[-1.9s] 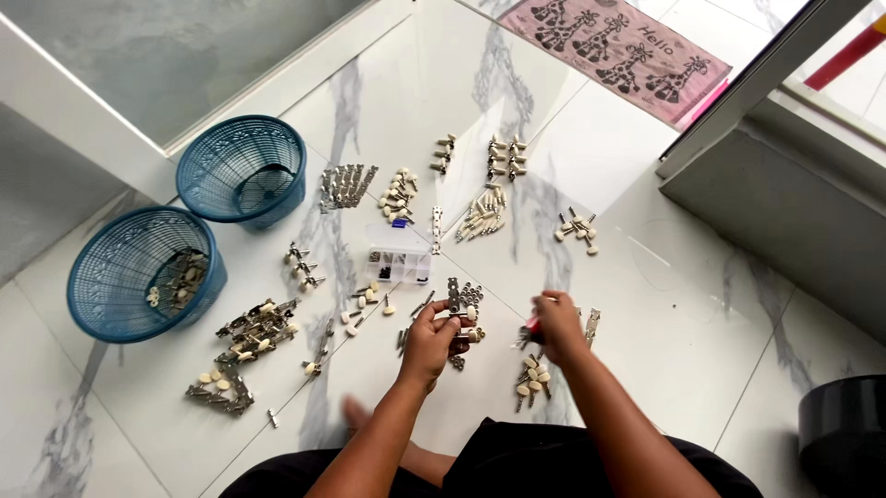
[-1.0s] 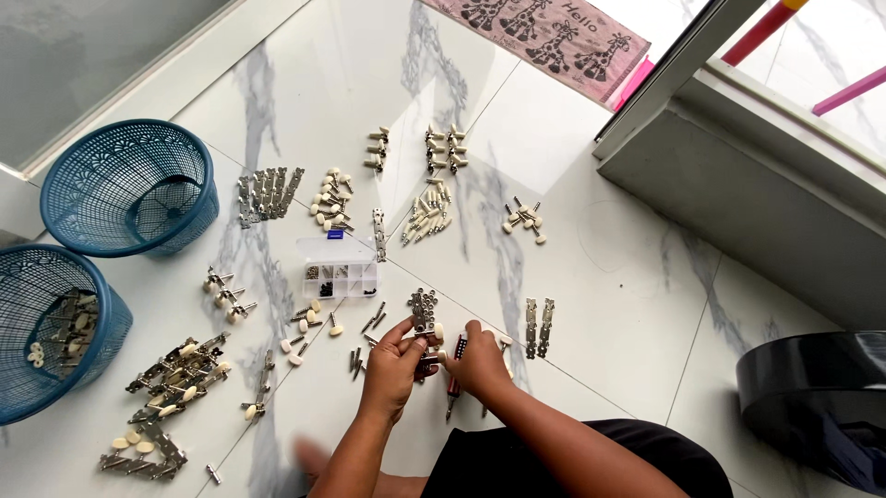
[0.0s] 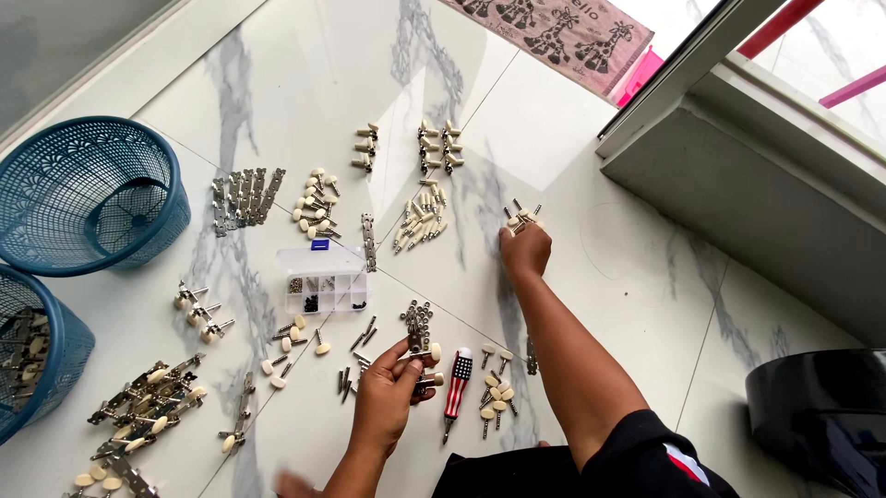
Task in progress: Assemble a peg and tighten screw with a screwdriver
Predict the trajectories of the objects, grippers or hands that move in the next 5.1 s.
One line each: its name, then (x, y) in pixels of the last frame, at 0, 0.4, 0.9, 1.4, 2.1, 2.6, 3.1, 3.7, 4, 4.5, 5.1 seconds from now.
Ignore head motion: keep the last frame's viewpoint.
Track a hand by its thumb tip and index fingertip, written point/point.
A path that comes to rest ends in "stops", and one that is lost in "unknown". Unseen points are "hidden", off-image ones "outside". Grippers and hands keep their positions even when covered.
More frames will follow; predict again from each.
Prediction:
metal tuner plate assembly: (418, 357) (425, 363) (490, 286) (463, 336) (426, 384) (433, 377) (436, 374) (438, 370) (437, 372) (435, 375) (423, 378)
tuning peg with cream knob: hidden hidden (521, 233) (504, 277) (453, 359) (456, 346) (454, 347) (454, 348) (449, 348) (443, 353) (437, 366)
left hand: (418, 361)/(420, 339) (424, 366)/(417, 344) (492, 291)/(489, 274) (462, 343)/(463, 318) (427, 382)/(433, 370) (436, 377)/(440, 361) (441, 383)/(431, 344) (441, 384)/(432, 343) (439, 385)/(437, 345) (438, 389)/(437, 357) (431, 383)/(429, 365)
right hand: (506, 231)/(515, 242) (504, 231)/(512, 239) (513, 237)/(522, 237) (500, 284)/(500, 270) (457, 361)/(460, 356) (460, 349)/(464, 343) (459, 347)/(457, 337) (458, 344)/(456, 333) (454, 344)/(447, 341) (449, 355)/(439, 358) (440, 362)/(429, 361)

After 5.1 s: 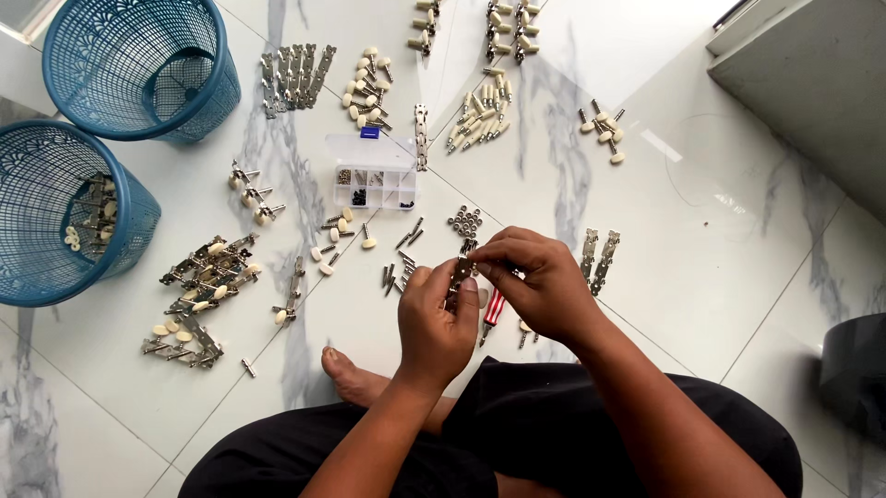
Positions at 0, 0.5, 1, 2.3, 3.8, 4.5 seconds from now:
tuning peg with cream knob: (478, 264) (472, 263) (479, 270) (494, 256) (473, 268) (483, 275)
left hand: (469, 282)/(468, 264) (454, 282)/(457, 248) (458, 278)/(459, 249) (457, 279)/(473, 259) (446, 287)/(461, 290) (445, 284)/(461, 288)
right hand: (481, 261)/(469, 258) (477, 261)/(468, 274) (481, 270)/(470, 263) (499, 257)/(501, 283) (469, 268)/(495, 294) (475, 255)/(474, 290)

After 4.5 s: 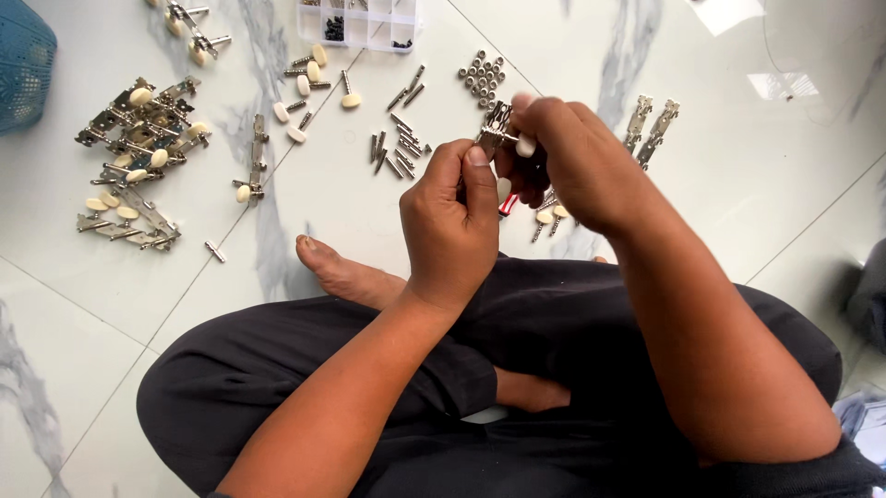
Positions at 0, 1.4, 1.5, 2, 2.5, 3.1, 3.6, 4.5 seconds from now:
metal tuner plate assembly: (491, 141) (495, 170) (495, 171) (492, 165) (474, 168) (493, 146) (520, 145) (445, 97)
tuning peg with cream knob: (519, 144) (518, 169) (516, 172) (507, 175) (487, 185) (524, 147) (537, 147) (464, 98)
left hand: (463, 154)/(484, 162) (451, 149)/(513, 180) (471, 146)/(487, 211) (470, 134)/(509, 195) (455, 145)/(480, 201) (483, 159)/(502, 184) (529, 161)/(526, 116) (451, 103)/(453, 82)
right hand: (512, 111)/(502, 166) (526, 135)/(470, 135) (520, 137)/(466, 137) (522, 153)/(464, 149) (496, 147)/(437, 149) (524, 99)/(473, 112) (518, 90)/(519, 80) (515, 80)/(511, 73)

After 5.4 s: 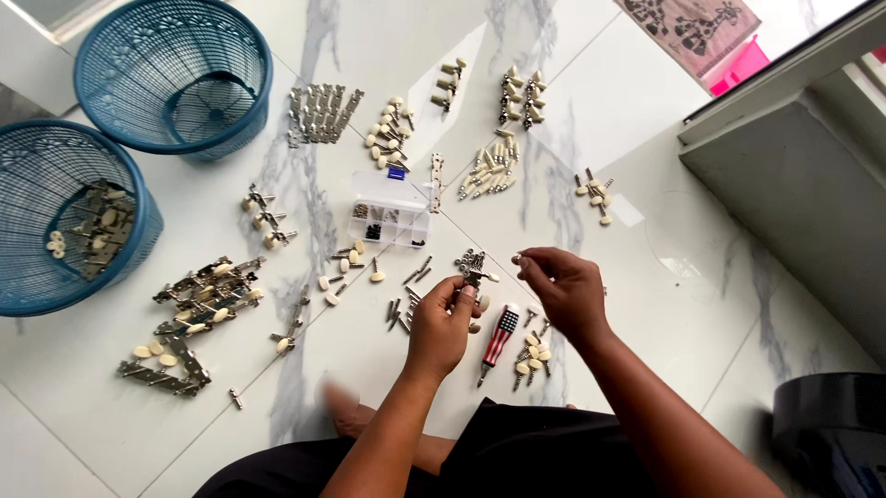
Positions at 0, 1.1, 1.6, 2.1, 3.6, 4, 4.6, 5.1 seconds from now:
metal tuner plate assembly: (469, 290) (487, 301) (491, 307) (497, 303) (455, 296) (456, 297) (510, 328) (489, 304)
tuning peg with cream knob: (487, 277) hidden hidden hidden (467, 262) (470, 266) (527, 318) (503, 303)
small metal gear: (516, 259) (501, 289) (503, 300) (508, 291) hidden hidden hidden hidden
cream-sleeved string post: hidden hidden hidden hidden hidden hidden (594, 246) (507, 279)
left hand: (469, 288)/(479, 288) (479, 304)/(494, 307) (485, 309)/(496, 310) (482, 307)/(497, 310) (449, 274)/(463, 275) (451, 278)/(467, 279) (499, 323)/(512, 330) (480, 293)/(496, 315)
right hand: (525, 263)/(522, 257) (509, 291)/(504, 288) (510, 306)/(512, 303) (520, 283)/(518, 276) (474, 199)/(475, 199) (465, 202)/(468, 197) (599, 253)/(602, 241) (514, 279)/(510, 271)

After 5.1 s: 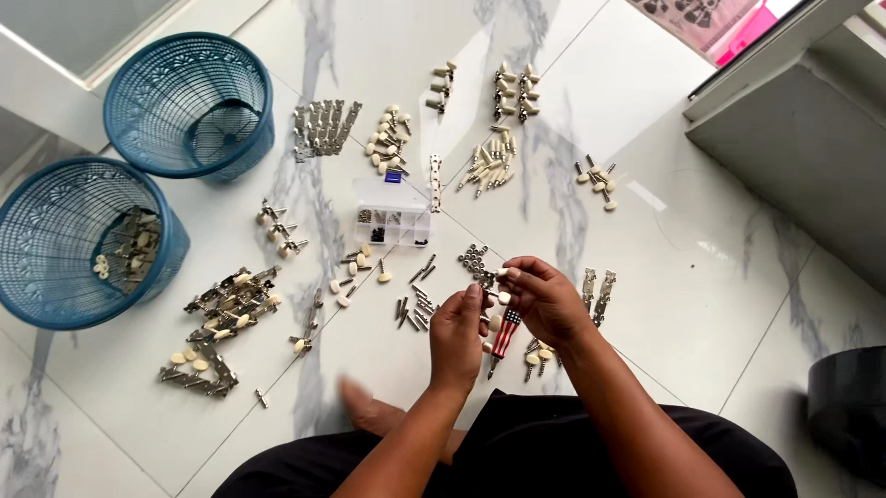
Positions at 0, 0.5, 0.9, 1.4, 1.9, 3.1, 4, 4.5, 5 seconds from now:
stars-and-stripes screwdriver: (505, 333) (505, 333) (505, 333) (505, 333) (505, 333) (505, 333) (500, 213) (417, 206) (414, 209)
metal tuner plate assembly: (486, 297) (488, 301) (486, 302) (483, 304) (486, 307) (469, 314) (448, 303) stops
tuning peg with cream knob: (500, 296) (499, 300) (498, 300) (495, 298) hidden (479, 289) (450, 282) hidden hidden
left hand: (473, 287)/(492, 307) (476, 285)/(494, 308) (477, 286)/(494, 310) (475, 287)/(488, 306) (490, 306)/(477, 296) (470, 301)/(467, 283) (446, 292)/(442, 277) stops
right hand: (510, 272)/(507, 264) (500, 278)/(496, 271) (500, 280)/(495, 275) (497, 280)/(487, 277) (484, 282)/(484, 278) (498, 287)/(524, 286) (495, 218)/(519, 177) (420, 210)/(425, 175) (412, 217)/(417, 182)

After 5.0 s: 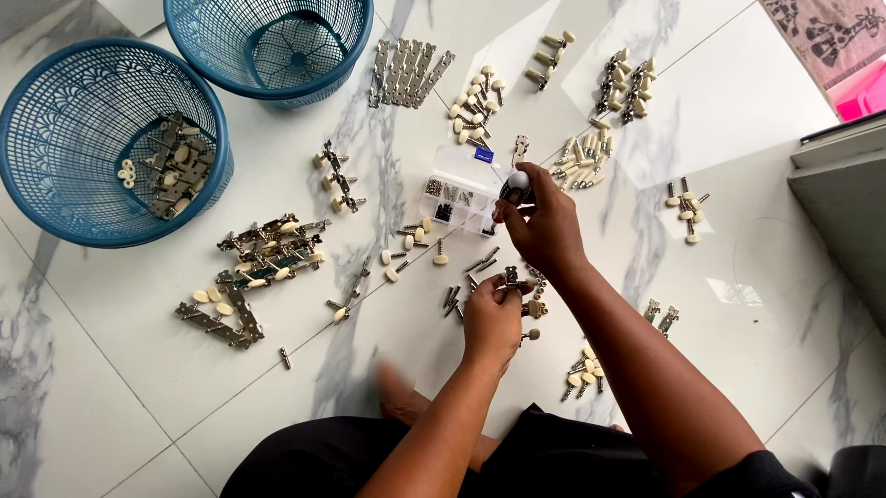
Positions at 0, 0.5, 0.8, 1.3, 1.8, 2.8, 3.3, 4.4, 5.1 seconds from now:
stars-and-stripes screwdriver: (508, 198) (529, 199) (592, 224) (742, 359) (714, 354) (692, 347) stops
metal tuner plate assembly: (515, 302) (516, 301) (526, 311) (559, 349) stops
tiny black screw: hidden hidden (529, 245) (613, 331) (598, 335) (587, 330) stops
left hand: (518, 293)/(513, 275) (522, 295)/(519, 275) (536, 300)/(535, 283) (568, 332)/(565, 315) (570, 337)/(568, 319) (582, 342)/(578, 323) (583, 341)/(581, 321) (581, 341)/(580, 321) (577, 337)/(575, 319)
right hand: (500, 205)/(517, 167) (523, 202)/(547, 166) (585, 225)/(620, 187) (701, 348)/(753, 313) (662, 344)/(710, 308) (651, 338)/(698, 304) (653, 336)/(698, 303) (667, 332)/(709, 300) (662, 331)/(706, 299)

